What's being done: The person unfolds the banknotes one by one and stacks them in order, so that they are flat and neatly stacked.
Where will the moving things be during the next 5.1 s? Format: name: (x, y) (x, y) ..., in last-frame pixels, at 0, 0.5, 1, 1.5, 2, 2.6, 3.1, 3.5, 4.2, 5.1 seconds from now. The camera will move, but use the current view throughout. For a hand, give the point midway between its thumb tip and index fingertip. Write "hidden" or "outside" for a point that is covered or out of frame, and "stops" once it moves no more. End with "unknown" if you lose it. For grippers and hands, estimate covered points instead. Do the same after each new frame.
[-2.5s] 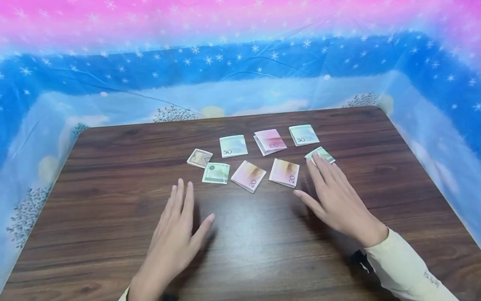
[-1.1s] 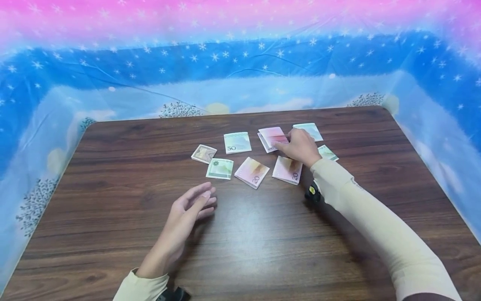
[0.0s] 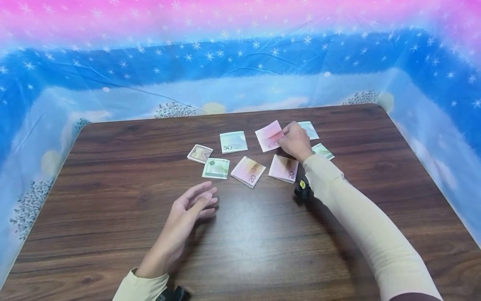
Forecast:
pink 100 banknote: (269, 135) (277, 134) (265, 174) (249, 199) (248, 201) (250, 198) (252, 203) (255, 203) (256, 208) (256, 214)
left hand: (208, 187) (213, 190) (226, 194) (235, 197) (236, 197) (244, 196) (240, 194) (231, 196) (229, 201) (225, 207)
right hand: (277, 139) (282, 137) (273, 174) (260, 198) (251, 198) (242, 204) (256, 200) (264, 195) (269, 199) (272, 202)

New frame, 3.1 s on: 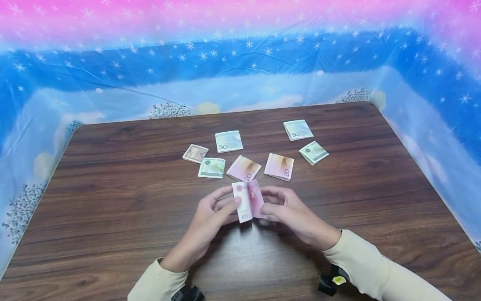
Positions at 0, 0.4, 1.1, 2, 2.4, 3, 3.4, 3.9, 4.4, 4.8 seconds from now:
pink 100 banknote: (248, 201) (250, 201) (251, 206) (253, 212) stops
left hand: (236, 192) (227, 194) (225, 200) (221, 206) (221, 204) (216, 198) stops
right hand: (252, 198) (260, 194) (265, 197) (268, 200) (268, 198) (290, 146) (297, 134) (296, 134) (304, 129) (303, 125)

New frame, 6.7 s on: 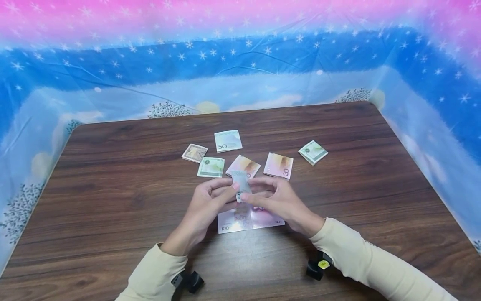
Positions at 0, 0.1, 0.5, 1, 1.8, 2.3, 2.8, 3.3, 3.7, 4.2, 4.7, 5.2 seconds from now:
green 50 banknote: (241, 185) (242, 185) (243, 187) (246, 187) (248, 188) (249, 200) (251, 210) stops
left hand: (233, 183) (235, 183) (238, 188) (229, 185) (223, 188) (222, 203) (221, 212) (221, 212) (222, 200) (217, 161) (224, 151) (227, 153)
right hand: (241, 187) (239, 189) (237, 192) (252, 186) (259, 186) (268, 197) (270, 205) (269, 205) (270, 203) (257, 163) (244, 143) (242, 140)

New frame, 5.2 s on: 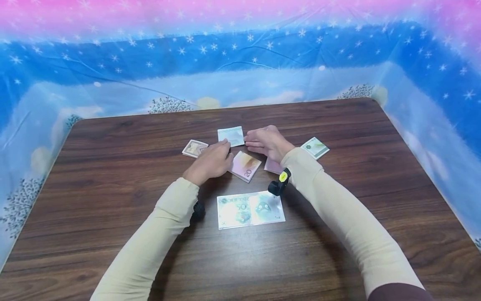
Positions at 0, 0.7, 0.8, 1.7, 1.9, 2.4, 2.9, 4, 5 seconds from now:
green 50 banknote: (231, 136) (240, 137) (241, 136) (244, 151) (239, 163) (242, 171) (243, 172) (251, 171) (253, 187)
left hand: (228, 149) (232, 154) (232, 153) (221, 158) (222, 164) (226, 170) (235, 168) (223, 170) (225, 184)
right hand: (243, 137) (242, 137) (243, 137) (251, 150) (247, 161) (247, 171) (241, 173) (257, 170) (266, 176)

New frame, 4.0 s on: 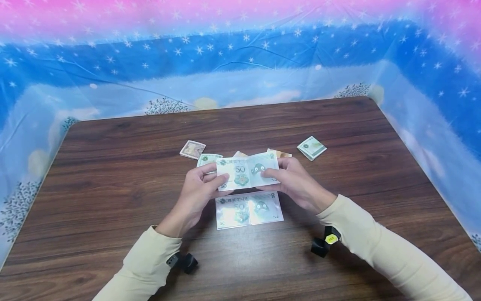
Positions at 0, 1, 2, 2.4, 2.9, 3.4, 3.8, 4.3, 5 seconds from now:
green 50 banknote: (248, 171) (252, 185) (249, 207) (249, 206) (250, 212) stops
pinkish-brown 20 banknote: (281, 155) (281, 155) (281, 155) (281, 155) (275, 162) (275, 162) (276, 163) (273, 153) (244, 181)
left hand: (220, 170) (223, 184) (222, 201) (222, 199) (212, 188) (212, 188) (214, 187) (222, 182) (232, 180)
right hand: (255, 169) (263, 176) (261, 195) (262, 190) (275, 163) (276, 161) (279, 158) (278, 152) (254, 181)

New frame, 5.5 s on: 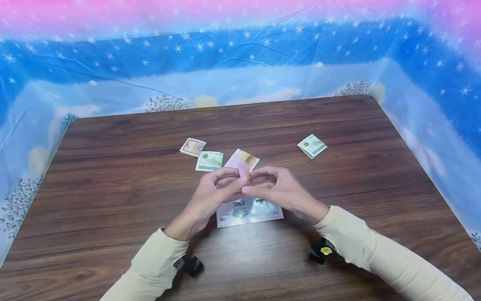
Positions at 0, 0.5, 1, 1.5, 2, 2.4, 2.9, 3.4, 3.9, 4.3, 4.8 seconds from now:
pinkish-brown 20 banknote: (243, 176) (243, 181) (248, 176) (250, 179) (247, 196) (249, 204) stops
pinkish-brown 20 banknote: (243, 159) (243, 159) (243, 159) (243, 159) (243, 159) (243, 159) (243, 159) (243, 159) (243, 162) (247, 165) (250, 167)
left hand: (239, 176) (237, 175) (227, 176) (224, 181) (219, 193) (220, 199) (221, 200) (225, 178) (239, 179) (242, 182) (243, 181)
right hand: (242, 181) (244, 181) (253, 175) (261, 176) (266, 189) (268, 195) (268, 193) (265, 177) (257, 165) stops

